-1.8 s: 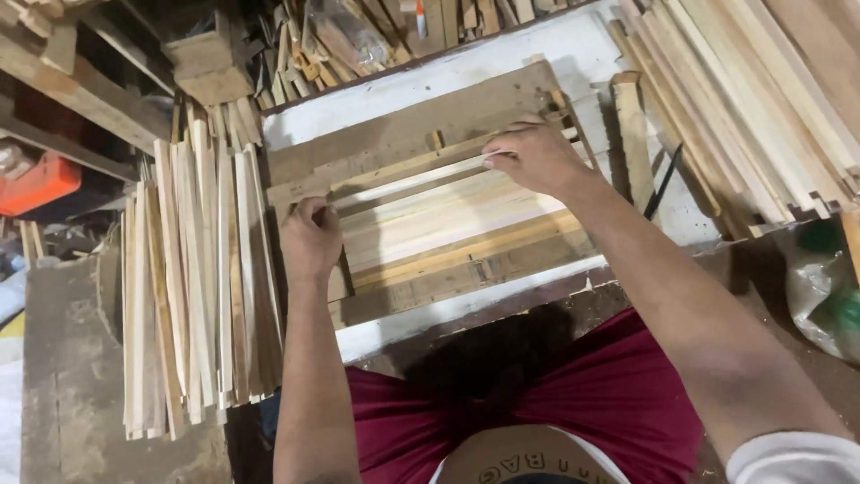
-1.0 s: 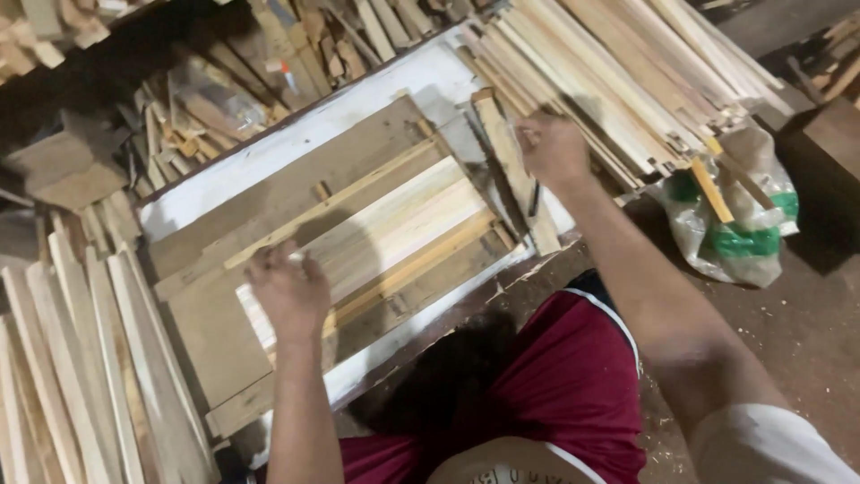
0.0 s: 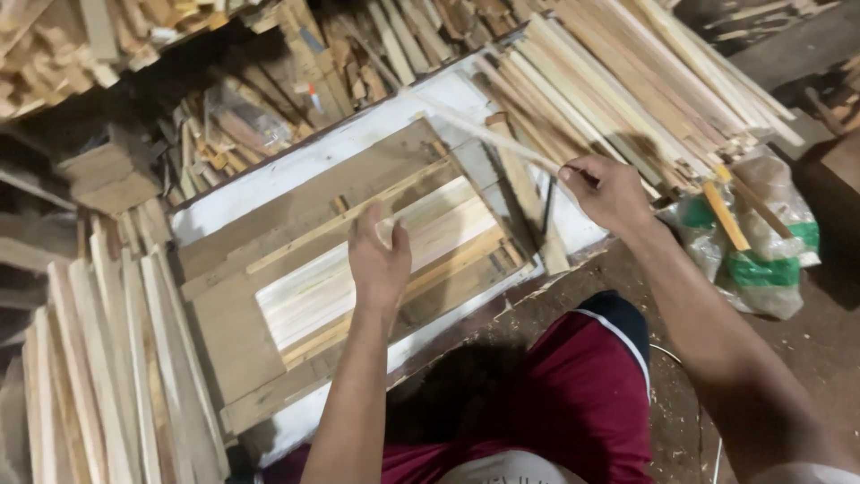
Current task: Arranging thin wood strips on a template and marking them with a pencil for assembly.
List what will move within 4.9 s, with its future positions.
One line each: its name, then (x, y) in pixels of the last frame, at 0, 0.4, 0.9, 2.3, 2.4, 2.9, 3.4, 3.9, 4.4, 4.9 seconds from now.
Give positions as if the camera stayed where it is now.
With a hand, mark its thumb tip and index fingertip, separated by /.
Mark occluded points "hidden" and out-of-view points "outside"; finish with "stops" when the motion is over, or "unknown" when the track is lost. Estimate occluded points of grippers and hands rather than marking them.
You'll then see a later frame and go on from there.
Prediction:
pale thin wood strip: (494, 138) (358, 219) (348, 226) (349, 230) (349, 230) (349, 230) (349, 230) hidden hidden hidden
pale thin wood strip: hidden hidden hidden (560, 117) (511, 119) (318, 237) (327, 225) (364, 220) stops
tan thin wood strip: hidden hidden hidden hidden hidden hidden hidden hidden (580, 112) (513, 103)
left hand: (402, 223)/(381, 206) (268, 247)/(265, 244) (235, 298)/(233, 298) (428, 233)/(414, 218) (425, 225)/(408, 210) (240, 252)/(217, 255) (246, 282)/(243, 276) (298, 266)/(281, 262) (464, 230)/(449, 213) (451, 215)/(439, 202)
right hand: (568, 178)/(566, 170) (454, 196)/(452, 186) (384, 206)/(390, 201) (606, 175)/(607, 172) (580, 181)/(577, 170) (428, 211)/(422, 193) (381, 200)/(381, 198) (469, 171)/(470, 164) (607, 184)/(621, 182) (586, 181)/(589, 173)

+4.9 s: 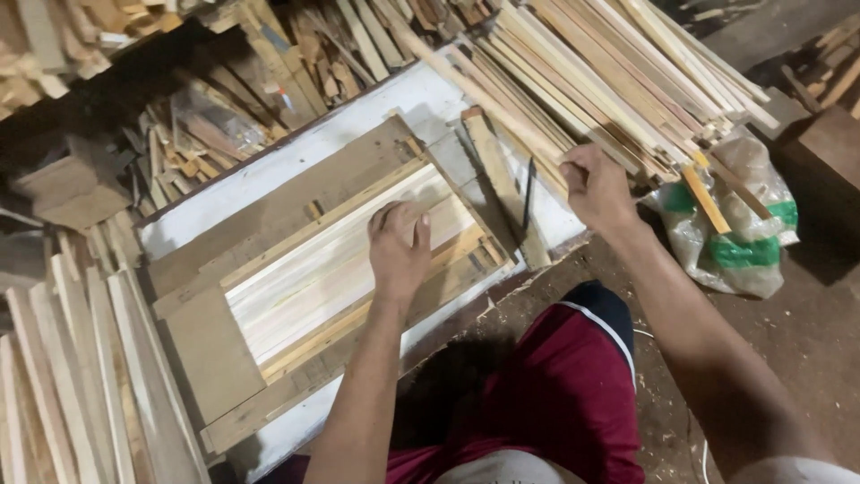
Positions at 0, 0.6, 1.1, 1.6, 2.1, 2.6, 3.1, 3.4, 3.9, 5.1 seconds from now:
tan thin wood strip: (481, 97) (349, 205) (307, 230) (314, 224) (303, 211) stops
wooden straightedge: (505, 188) (505, 188) (505, 188) (505, 188) (505, 188) (481, 184) (410, 169) (286, 263) (304, 279) (292, 239)
black pencil: (528, 195) (528, 195) (528, 195) (528, 195) (528, 195) (518, 177) (474, 200) (342, 281) (377, 261) (222, 238)
left hand: (426, 217)/(414, 203) (312, 259)/(306, 255) (237, 290)/(231, 277) (233, 289)/(226, 287) (342, 246)/(324, 222) (362, 240)/(315, 219) (336, 244)/(301, 225) (320, 239)/(281, 226) (324, 247)/(292, 225) (343, 256)/(309, 239)
right hand: (562, 173)/(565, 164) (353, 220)/(341, 202) (332, 219)/(337, 219) (341, 221)/(340, 215) (516, 172)/(511, 169) (499, 200)/(531, 184) (460, 218)/(481, 211) (342, 300)/(376, 287) (375, 243)/(362, 269) (227, 258)/(225, 249)

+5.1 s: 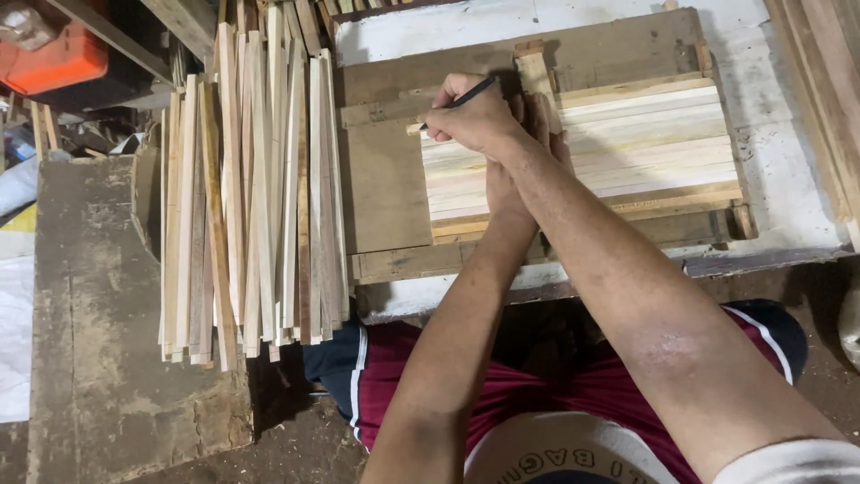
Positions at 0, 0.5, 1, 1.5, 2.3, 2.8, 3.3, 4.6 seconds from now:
wooden straightedge: (554, 148) (553, 183) stops
black pencil: (458, 102) (501, 80) (621, 253) (594, 281) (609, 298) (629, 145) (614, 126) (639, 239)
left hand: (534, 183)/(505, 145) (561, 167)/(531, 133) (551, 155)/(524, 112) (545, 152)/(522, 110) (546, 150)/(524, 110) (545, 154)/(521, 113) (550, 159)/(526, 115) (543, 154)/(523, 111)
right hand: (432, 123)/(437, 113) (462, 76)/(467, 76) (582, 265)/(603, 306) (555, 291)/(557, 320) (573, 295)/(585, 358) (587, 131)/(570, 126) (572, 118)/(552, 132) (584, 202)/(564, 228)

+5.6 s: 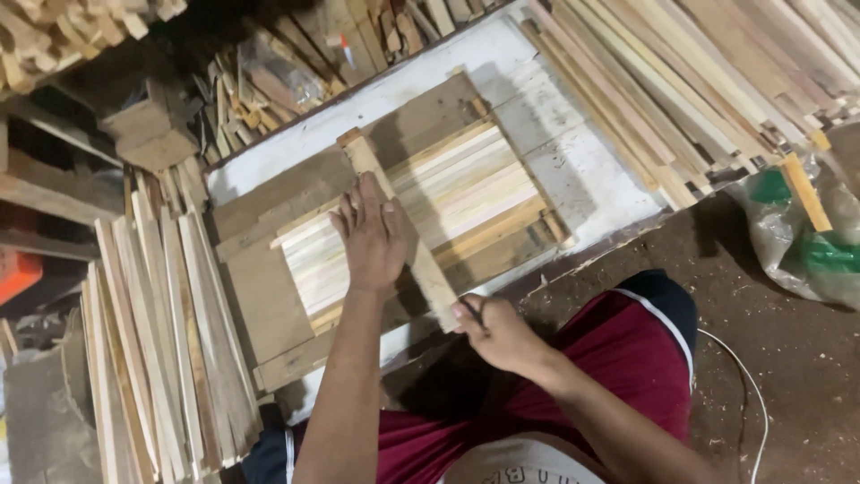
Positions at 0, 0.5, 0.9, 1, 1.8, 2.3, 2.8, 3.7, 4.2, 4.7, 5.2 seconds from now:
wooden straightedge: (403, 231) (510, 177) (506, 181) (507, 179) (514, 175) (512, 177) (513, 180) (488, 145) (573, 150) (554, 134) (554, 134)
black pencil: (474, 315) (586, 247) (578, 148) (553, 132) (591, 203) (524, 118) (553, 144) (521, 182) (602, 161) (569, 160) (566, 164)
left hand: (389, 206)/(364, 177) (514, 188)/(466, 133) (527, 199)/(467, 134) (527, 208)/(468, 133) (528, 204)/(473, 132) (542, 205)/(478, 130) (536, 205)/(474, 131) (397, 195)/(384, 168) (304, 296)/(295, 286) (377, 245)/(340, 237) (378, 243)/(342, 236)
right hand: (451, 314)/(457, 331) (563, 248)/(564, 276) (577, 135)/(552, 145) (531, 130)/(524, 134) (572, 200)/(558, 210) (513, 114)/(501, 127) (536, 146)/(529, 173) (500, 198)/(516, 183) (591, 162)/(595, 157) (532, 160)/(544, 158) (533, 163)/(542, 162)

